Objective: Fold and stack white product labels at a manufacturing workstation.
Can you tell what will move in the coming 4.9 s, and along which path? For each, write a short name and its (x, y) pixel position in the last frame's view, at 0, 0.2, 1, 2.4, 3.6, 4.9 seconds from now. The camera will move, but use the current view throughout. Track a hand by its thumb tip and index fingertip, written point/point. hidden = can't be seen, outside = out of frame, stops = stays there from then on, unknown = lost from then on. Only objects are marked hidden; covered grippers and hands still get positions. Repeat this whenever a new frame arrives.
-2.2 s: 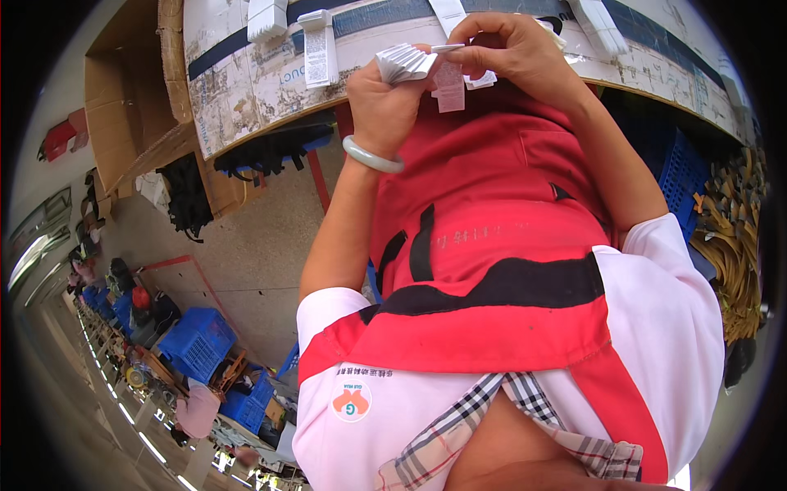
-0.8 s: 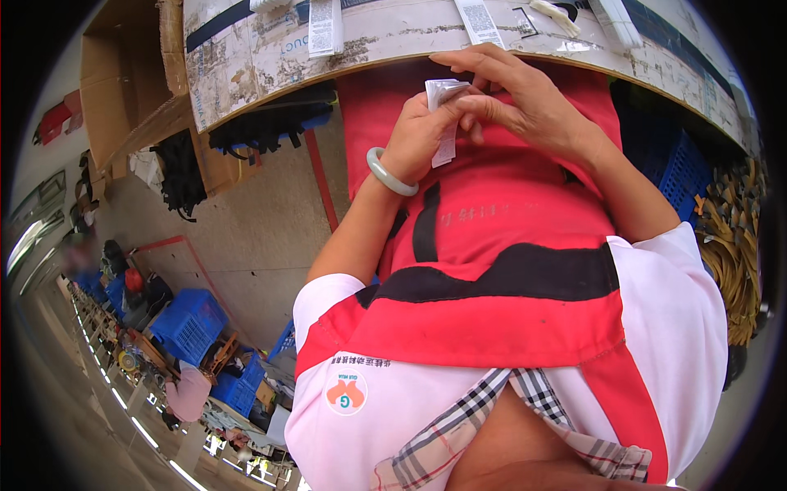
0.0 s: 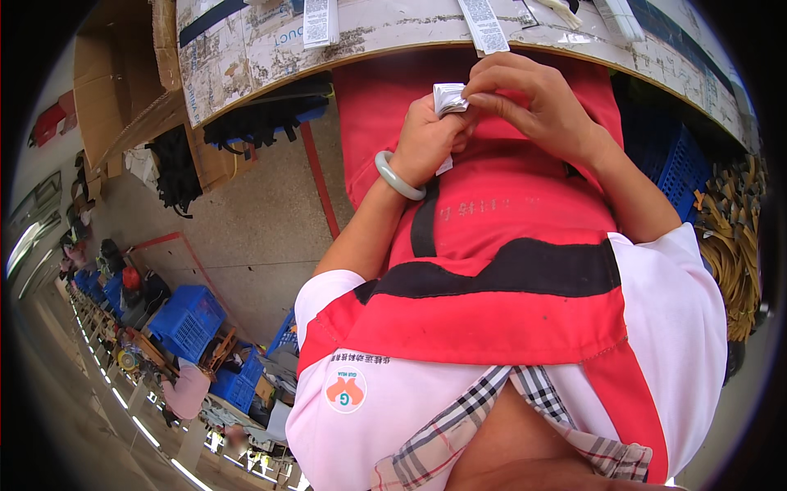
bundle of folded white labels: (450, 98) (447, 98) (459, 107) (447, 83) (413, 36) (408, 18)
white printed label: hidden hidden hidden outside (455, 49) hidden
left hand: (472, 113)/(471, 115) (469, 107)/(471, 111) (476, 121)/(477, 124) (471, 86)/(483, 100) (449, 35)/(442, 24) (441, 18)/(437, 12)
right hand: (481, 101)/(478, 94) (483, 105)/(478, 95) (475, 104)/(472, 92) outside (470, 26)/(466, 22) outside

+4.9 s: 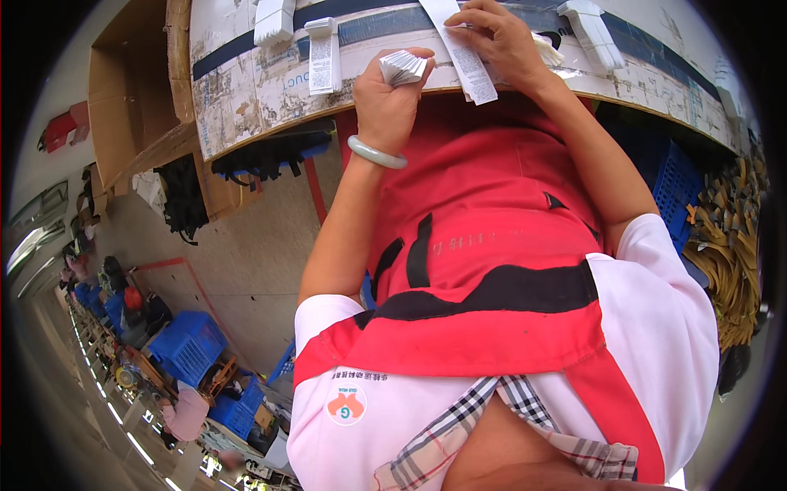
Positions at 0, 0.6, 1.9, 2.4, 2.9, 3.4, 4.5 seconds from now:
bundle of folded white labels: (402, 68) (406, 67) (421, 140) (426, 103) (425, 105) (427, 109) (435, 115)
white printed label: (455, 37) (436, 75) hidden hidden hidden hidden hidden
white printed label: hidden hidden (440, 123) (442, 140) hidden hidden hidden
left hand: (431, 66)/(427, 61) (434, 69)/(427, 52) (439, 79)/(462, 98) (448, 103)/(455, 112) (448, 105)/(454, 112) (452, 111)/(462, 119) (456, 125)/(456, 133)
right hand: (456, 34)/(452, 23) (455, 64)/(448, 54) (446, 82)/(445, 85) (448, 90)/(443, 85) (442, 107)/(440, 88) (455, 108)/(457, 103) (456, 113)/(457, 105)

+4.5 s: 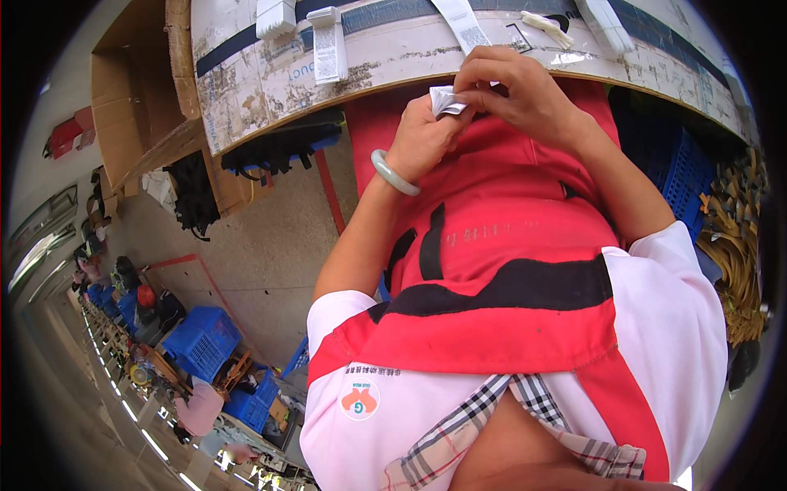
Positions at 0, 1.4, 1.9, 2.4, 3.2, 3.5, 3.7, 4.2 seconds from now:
bundle of folded white labels: (446, 101) (453, 107) (423, 91) (410, 10) (438, 63) (423, 65) (412, 65) (412, 72)
stack of long white labels: (462, 22) (462, 22) (462, 22) (466, 12) (463, 11) outside stops
white printed label: hidden hidden hidden hidden hidden (455, 16) (444, 59) (448, 83)
left hand: (468, 110)/(468, 119) (480, 111)/(481, 127) (452, 90)/(465, 98) (420, 16)/(424, 16) (441, 66)/(450, 54) (442, 67)/(448, 56) (428, 58)/(428, 41) (443, 71)/(438, 61)
right hand: (468, 98)/(469, 90) (471, 99)/(464, 94) (550, 30)/(550, 20) (496, 30)/(491, 21) (498, 67)/(494, 61) (461, 25)/(454, 14) (458, 46)/(453, 38) (466, 60)/(458, 54)

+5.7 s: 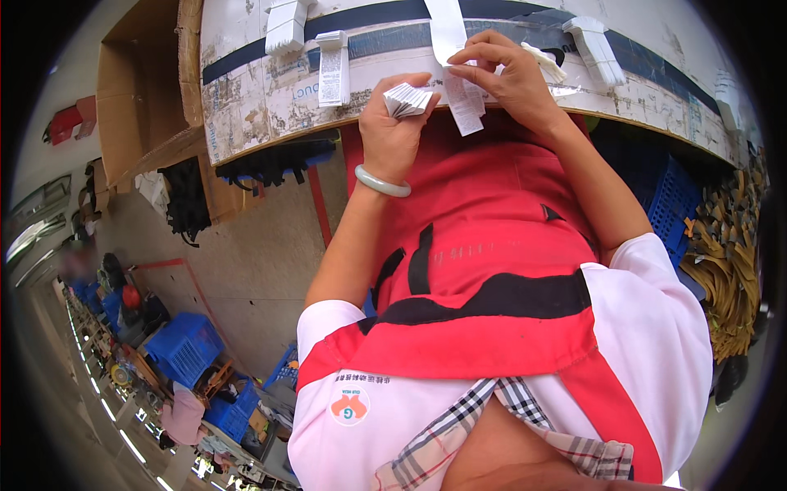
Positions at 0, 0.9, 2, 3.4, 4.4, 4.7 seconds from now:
bundle of folded white labels: (407, 101) (423, 161) (445, 147) (410, 100) (417, 133) (416, 110)
white printed label: (456, 83) (440, 142) hidden hidden hidden hidden
white printed label: hidden hidden hidden (445, 111) (440, 143) hidden
left hand: (436, 98)/(432, 92) (439, 99)/(461, 112) (462, 157)/(470, 162) (441, 99)/(435, 86) (433, 98)/(460, 109) (438, 104)/(451, 104)
right hand: (460, 71)/(457, 62) (447, 109)/(445, 112) (458, 164)/(443, 132) (463, 90)/(456, 80) (448, 104)/(446, 104) (456, 43)/(454, 35)

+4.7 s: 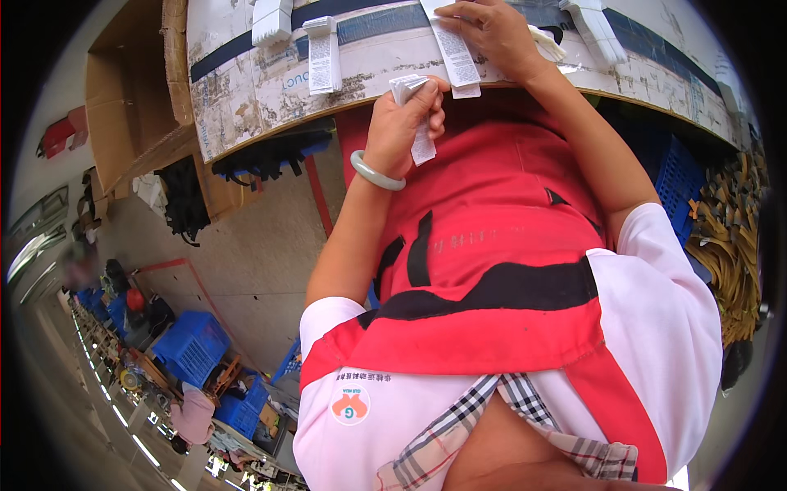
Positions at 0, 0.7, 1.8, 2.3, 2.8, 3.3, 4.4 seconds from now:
bundle of folded white labels: (409, 93) (397, 82) (392, 76) (396, 80) (416, 150) (431, 127) (435, 137)
white printed label: (450, 37) (435, 93) hidden hidden hidden hidden hidden
white printed label: hidden hidden (444, 65) (430, 82) (434, 131) hidden hidden
left hand: (432, 86)/(446, 85) (428, 78)/(420, 67) (420, 64)/(409, 51) (426, 74)/(418, 61) (416, 78)/(456, 104) (448, 134)/(459, 136) (455, 149)/(455, 153)
right hand: (448, 23)/(445, 15) (450, 71)/(445, 66) (445, 41)/(444, 36) (447, 65)/(442, 58) (434, 89)/(433, 91) (435, 135)/(428, 110) (456, 135)/(457, 125)

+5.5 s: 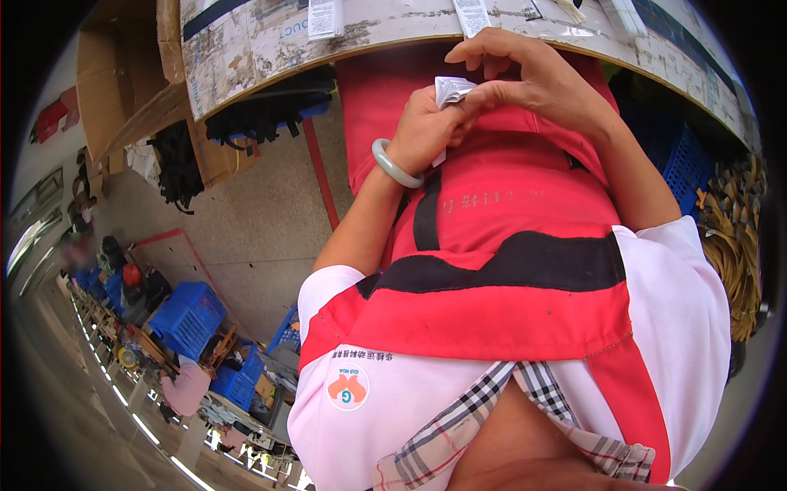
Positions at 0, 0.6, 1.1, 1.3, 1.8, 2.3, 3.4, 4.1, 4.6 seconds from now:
right hand: (473, 79)/(468, 64) (475, 86)/(476, 81) (474, 79)/(474, 75) (476, 81)/(474, 73) (474, 84)/(475, 76) (463, 112)/(443, 64) (476, 91)/(472, 81) (475, 101)/(477, 92) (466, 107)/(444, 60)

